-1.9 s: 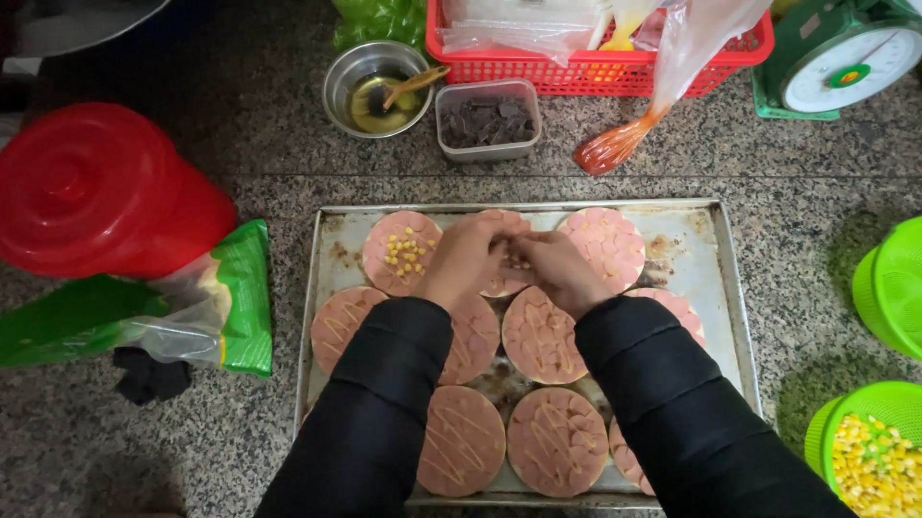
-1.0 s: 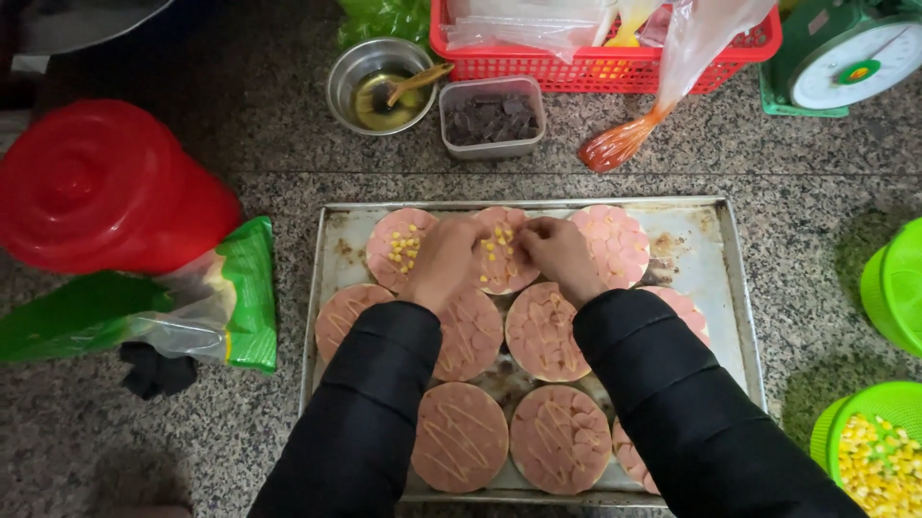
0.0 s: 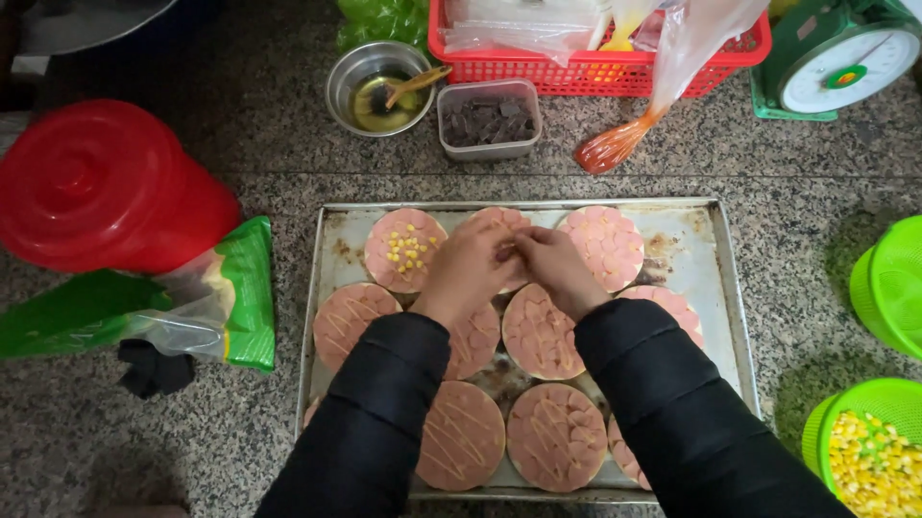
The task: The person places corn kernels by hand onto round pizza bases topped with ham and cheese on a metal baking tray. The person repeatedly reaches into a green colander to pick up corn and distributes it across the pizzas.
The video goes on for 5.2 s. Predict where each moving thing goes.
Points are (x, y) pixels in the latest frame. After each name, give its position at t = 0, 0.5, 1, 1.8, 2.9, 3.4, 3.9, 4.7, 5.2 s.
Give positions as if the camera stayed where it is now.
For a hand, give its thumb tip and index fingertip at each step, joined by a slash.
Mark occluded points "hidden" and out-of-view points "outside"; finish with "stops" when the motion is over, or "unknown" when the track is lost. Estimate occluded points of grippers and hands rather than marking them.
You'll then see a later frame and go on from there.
left hand: (514, 257)/(512, 242) (500, 243)/(497, 242) (502, 246)/(502, 247) (497, 259)/(494, 259) (510, 249)/(510, 246) (471, 247)/(467, 255) (471, 241)/(467, 248) (520, 238)/(512, 236) (504, 215)/(497, 215)
right hand: (508, 235)/(499, 238) (503, 254)/(500, 245) (508, 250)/(512, 240) (521, 242)/(515, 243) (504, 238)/(496, 228) (538, 239)/(532, 230) (524, 241)/(517, 233) (524, 193)/(505, 193) (532, 212)/(523, 211)

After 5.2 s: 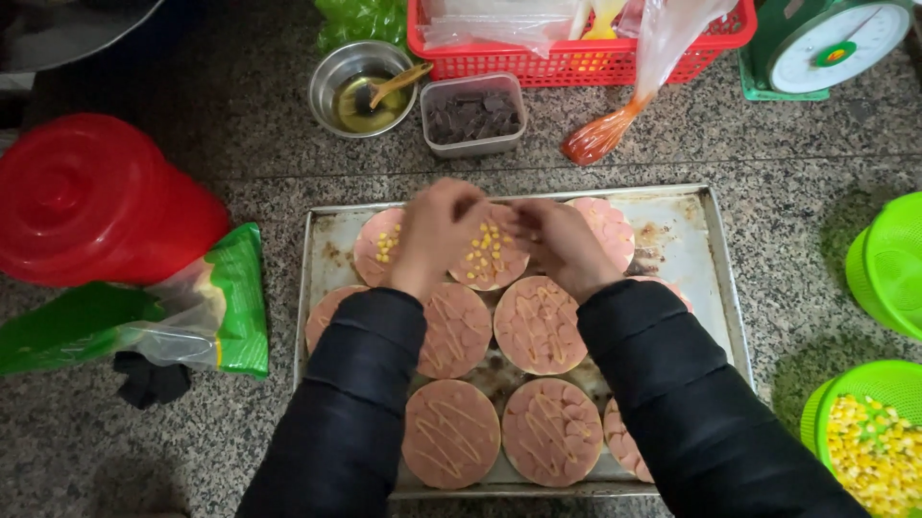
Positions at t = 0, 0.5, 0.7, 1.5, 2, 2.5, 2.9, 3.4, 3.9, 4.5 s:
left hand: (490, 211)/(484, 212) (484, 225)/(479, 223) (516, 247)/(518, 241) (763, 439)/(750, 419) (880, 500)/(822, 441) (804, 442)/(770, 404) (838, 463)/(793, 419) (837, 461)/(794, 419) (865, 480)/(820, 435) (841, 452)/(790, 408)
right hand: (520, 207)/(511, 206) (526, 217)/(520, 224) (512, 228)/(504, 238) (913, 423)/(884, 419) (799, 425)/(808, 395) (847, 428)/(826, 415) (826, 449)/(820, 431) (870, 450)/(853, 426) (801, 456)/(804, 438) outside/(890, 418)

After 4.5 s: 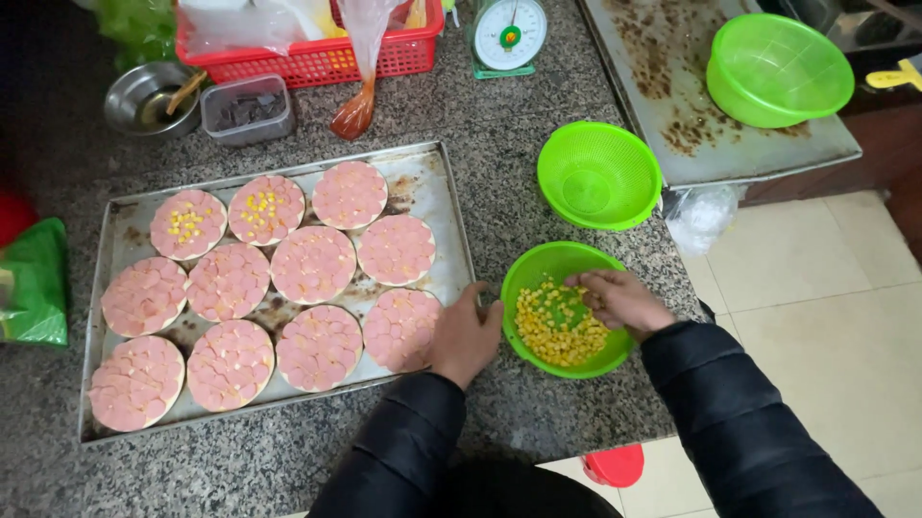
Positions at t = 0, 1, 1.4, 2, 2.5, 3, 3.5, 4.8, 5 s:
handful of corn kernels: (594, 298) (482, 260) (362, 220) (386, 189) (387, 190) (373, 184) (358, 181) (369, 181) (353, 178)
left hand: (502, 302)/(487, 286) (410, 253)/(415, 232) (345, 203)/(353, 204) (351, 189)/(354, 188) (342, 178)/(350, 178) (342, 178)/(354, 164) (348, 175)/(354, 168) (340, 187)/(348, 189) (347, 179)/(348, 166)
right hand: (585, 277)/(571, 286) (473, 231)/(461, 241) (337, 192)/(337, 206) (361, 190)/(371, 191) (364, 193)/(370, 191) (361, 164)/(363, 173) (329, 156)/(338, 165) (358, 162)/(357, 172) (333, 155)/(338, 168)

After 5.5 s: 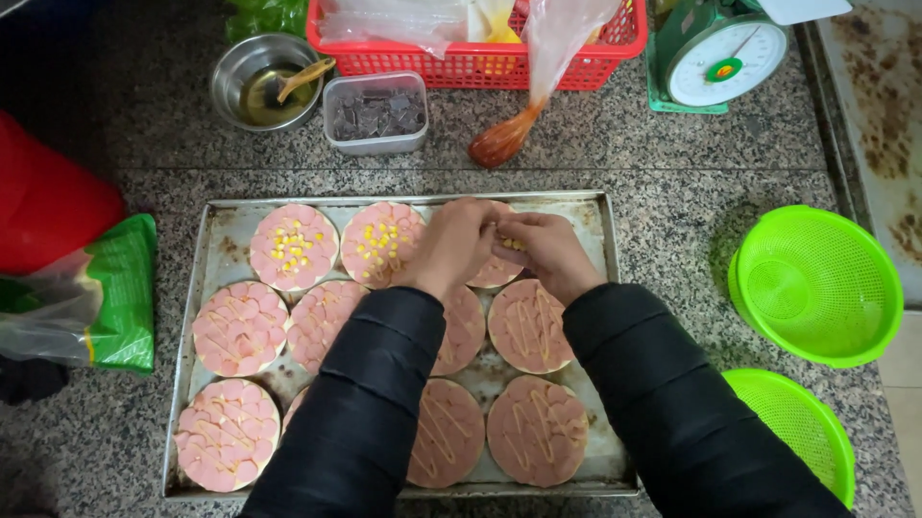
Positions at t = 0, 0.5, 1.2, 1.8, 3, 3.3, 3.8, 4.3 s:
handful of corn kernels: (511, 243) (494, 236) (493, 237) (516, 240) (489, 247) stops
left hand: (496, 226)/(504, 228) (468, 222)/(482, 215) (477, 245)/(486, 235) (508, 239)/(509, 218) (464, 239)/(466, 242) (481, 239)/(486, 231) (489, 225)/(481, 224) (466, 223)/(468, 220)
right hand: (496, 223)/(500, 222) (510, 225)/(507, 229) (515, 226)/(508, 225) (502, 215)/(496, 220) (505, 252)/(497, 241) (516, 235)/(506, 223) (511, 221)/(511, 221) (516, 219)/(510, 217)

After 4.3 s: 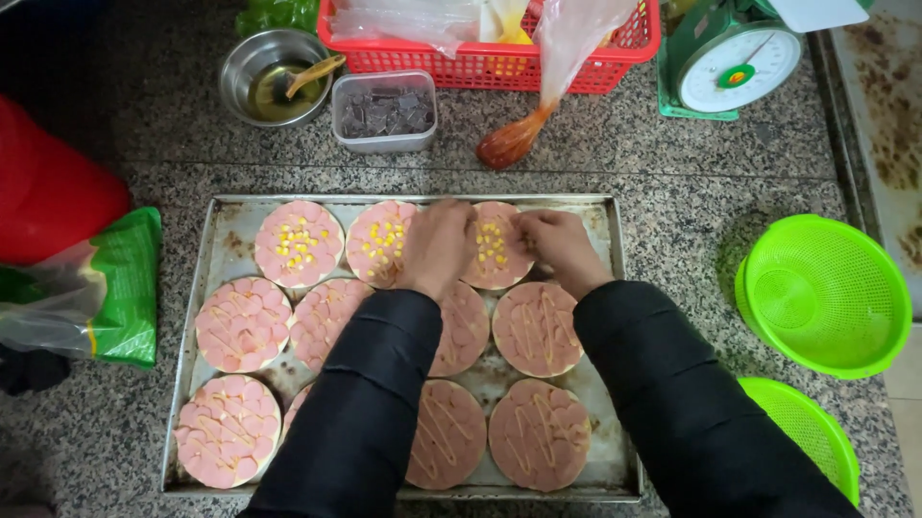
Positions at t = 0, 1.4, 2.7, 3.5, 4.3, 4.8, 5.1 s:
left hand: (472, 226)/(474, 222) (507, 234)/(515, 230) (487, 231)/(493, 219) (504, 247)/(500, 242) (504, 235)/(498, 240) (491, 239)/(494, 230) (616, 419)/(612, 387)
right hand: (522, 223)/(515, 221) (506, 228)/(500, 212) (520, 220)/(507, 222) (508, 228)/(495, 220) (564, 216)/(547, 213) (628, 248)/(609, 255) (774, 368)/(752, 370)

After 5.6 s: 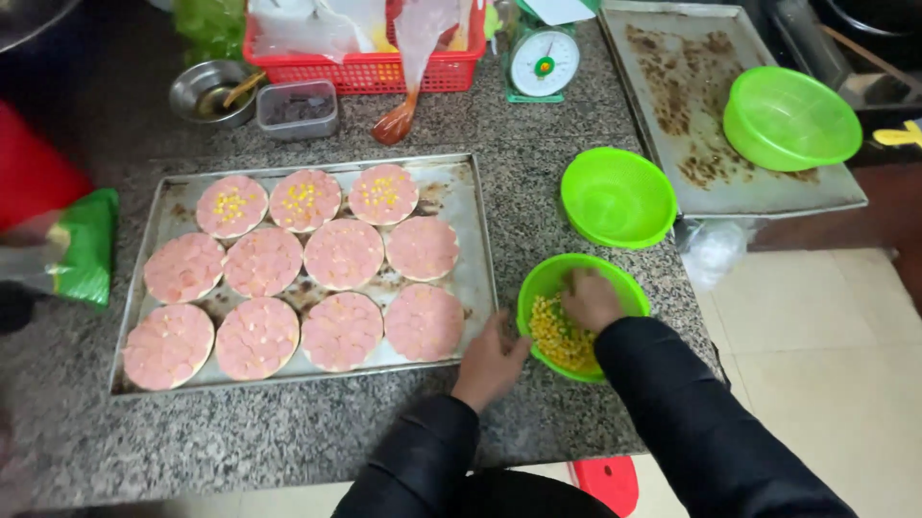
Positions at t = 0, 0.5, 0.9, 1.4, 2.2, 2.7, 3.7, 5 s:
handful of corn kernels: hidden hidden hidden (591, 310) (321, 312) (212, 280) (217, 244) (211, 255)
left hand: (529, 336)/(506, 315) (529, 341)/(513, 311) (542, 347)/(522, 315) (520, 337)/(516, 323) (318, 308)/(321, 301) (201, 271)/(207, 270) (113, 212)/(143, 232) (161, 245)/(174, 245)
right hand: (560, 290)/(565, 282) (564, 307)/(580, 304) (528, 312)/(538, 320) (579, 286)/(577, 304) (306, 294)/(303, 306) (195, 276)/(207, 272) (206, 244)/(219, 240) (206, 247)/(215, 246)

